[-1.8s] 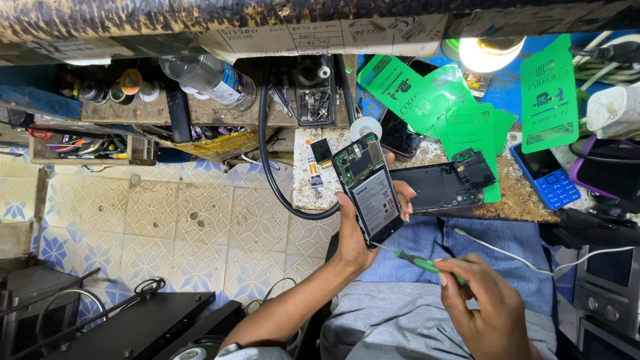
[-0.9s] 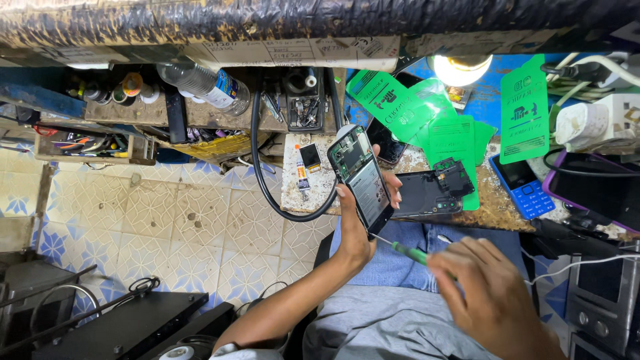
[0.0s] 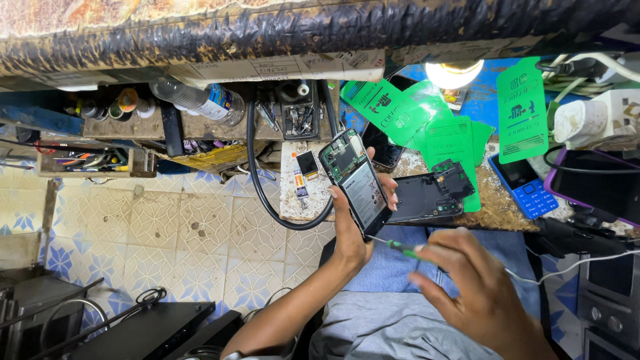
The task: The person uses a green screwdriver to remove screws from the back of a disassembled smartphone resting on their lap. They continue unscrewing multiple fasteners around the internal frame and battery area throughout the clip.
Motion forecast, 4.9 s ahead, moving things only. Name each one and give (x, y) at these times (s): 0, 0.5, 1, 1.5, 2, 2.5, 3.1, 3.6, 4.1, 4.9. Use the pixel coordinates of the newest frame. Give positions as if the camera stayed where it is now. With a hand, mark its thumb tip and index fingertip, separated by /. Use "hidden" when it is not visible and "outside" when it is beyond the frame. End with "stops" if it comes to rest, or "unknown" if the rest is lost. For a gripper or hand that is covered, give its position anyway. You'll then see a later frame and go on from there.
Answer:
opened smartphone with exposed battery: (356, 184) (353, 182) (377, 198) (362, 192) (374, 200) (349, 196) (334, 191) stops
green screwdriver: (408, 251) (440, 230) (444, 218) (437, 243) (435, 218) (446, 243) (409, 260) (401, 255) (404, 249) (406, 251)
left hand: (332, 196)/(372, 155) (330, 192)/(369, 156) (381, 191)/(408, 195) (356, 182)/(393, 181) (378, 194)/(406, 199) (335, 192)/(375, 177) (308, 205)/(361, 164) (321, 214)/(353, 163) (319, 209)/(349, 163) (315, 203)/(349, 163)
right hand: (411, 285)/(422, 256) (455, 249)/(458, 244) (456, 237)/(455, 233) (454, 262)/(456, 256) (445, 233)/(447, 227) (466, 261)/(468, 257) (427, 279)/(423, 269) (418, 275)/(404, 272) (426, 263)/(415, 251) (423, 266)/(416, 247)

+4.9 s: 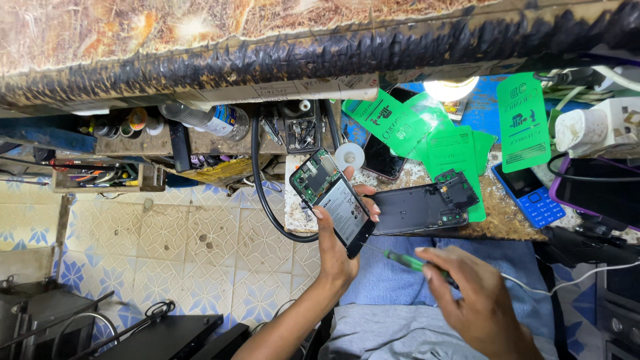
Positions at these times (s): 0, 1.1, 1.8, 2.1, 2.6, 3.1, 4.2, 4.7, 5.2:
opened smartphone with exposed battery: (333, 202) (371, 217) (351, 209) stops
green screwdriver: (410, 262) (438, 231) (420, 268) (418, 267) (417, 267) (417, 267) (408, 262) stops
left hand: (317, 216)/(351, 175) (379, 214)/(399, 210) (338, 208)/(380, 191) (340, 211)/(379, 190) (346, 214)/(378, 188) (347, 216)/(376, 188) (352, 213)/(373, 184) (351, 215)/(370, 184) (354, 215)/(375, 186)
right hand: (427, 277)/(420, 259) (457, 249)/(451, 239) (443, 285)/(442, 276) (440, 285)/(438, 275) (438, 285)/(438, 276) (438, 283)/(436, 273) (420, 291)/(416, 266) (418, 292)/(417, 266) (424, 290)/(406, 281)

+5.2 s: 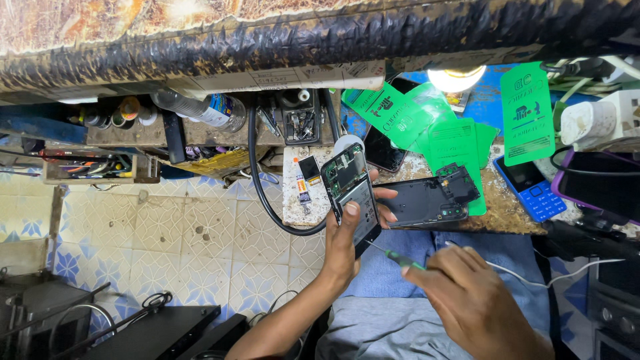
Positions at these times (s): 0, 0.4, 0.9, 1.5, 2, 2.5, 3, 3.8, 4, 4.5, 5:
opened smartphone with exposed battery: (350, 200) (349, 198) (349, 197) (346, 195) (374, 217) (348, 206) stops
green screwdriver: (407, 262) (411, 255) (412, 255) (424, 247) (433, 224) (430, 263) (424, 258) (424, 257) (425, 258) (416, 261) (414, 258)
left hand: (355, 209)/(376, 179) (352, 207)/(373, 176) (350, 204)/(372, 175) (346, 201)/(368, 172) (385, 216)/(398, 204) (340, 205)/(376, 186) (337, 207)/(373, 185) (339, 208)/(373, 185) (341, 209)/(373, 185) (367, 224)/(373, 187) (362, 219)/(371, 187)
right hand: (425, 285)/(407, 276) (415, 289)/(420, 258) (412, 288)/(420, 251) (441, 265)/(441, 248) (444, 238)/(441, 226) (454, 276)/(450, 271) (450, 271)/(446, 266) (449, 271)/(445, 265) (450, 271)/(446, 265) (427, 284)/(428, 262) (427, 282)/(421, 259)

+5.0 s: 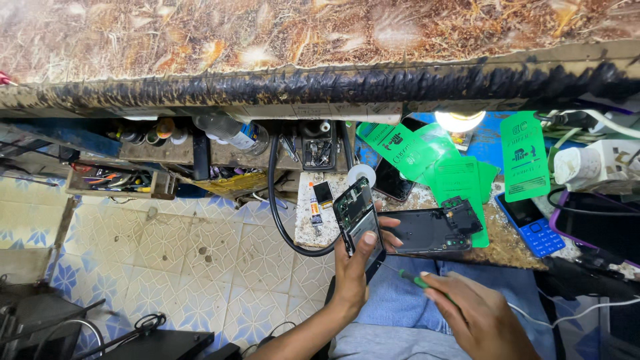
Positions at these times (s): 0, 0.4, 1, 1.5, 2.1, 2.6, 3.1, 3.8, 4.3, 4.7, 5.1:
opened smartphone with exposed battery: (360, 228) (353, 224) (346, 219) (348, 218) (345, 218) (358, 226) (375, 244) (344, 228) (343, 227) (346, 224) (346, 222)
green screwdriver: (418, 281) (415, 275) (409, 266) (416, 270) (430, 258) (444, 244) (431, 242) (442, 273) (440, 274) (421, 271) (421, 262)
left hand: (372, 237)/(380, 210) (363, 232)/(374, 205) (349, 223)/(367, 198) (351, 222)/(369, 199) (350, 222)/(366, 198) (367, 224)/(376, 212) (386, 241)/(396, 228) (336, 228)/(366, 206) (334, 229)/(365, 206) (348, 238)/(363, 205) (346, 232)/(365, 202)
right hand: (431, 306)/(425, 282) (431, 292)/(428, 283) (429, 290)/(419, 273) (425, 287)/(426, 274) (448, 275)/(448, 270) (460, 254)/(460, 253) (448, 257)/(447, 251) (462, 286)/(465, 279) (460, 287)/(464, 281) (431, 298)/(427, 274) (440, 287)/(430, 272)

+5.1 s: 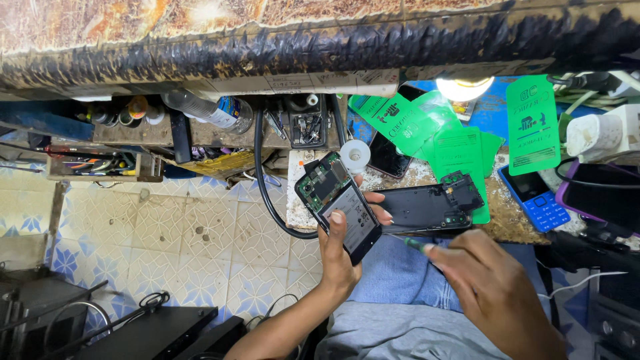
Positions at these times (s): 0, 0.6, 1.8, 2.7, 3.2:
opened smartphone with exposed battery: (339, 207) (336, 201) (339, 200) (363, 213) (355, 207)
green screwdriver: (421, 246) (418, 245) (442, 237) (437, 269) (407, 285)
left hand: (339, 220)/(359, 183) (334, 210)/(355, 179) (348, 204)/(358, 180) (353, 206)/(395, 198) (327, 205)/(386, 186)
right hand: (441, 272)/(431, 257) (441, 267)/(431, 256) (460, 256)/(459, 251) (457, 287)/(460, 275) (425, 303)/(426, 295)

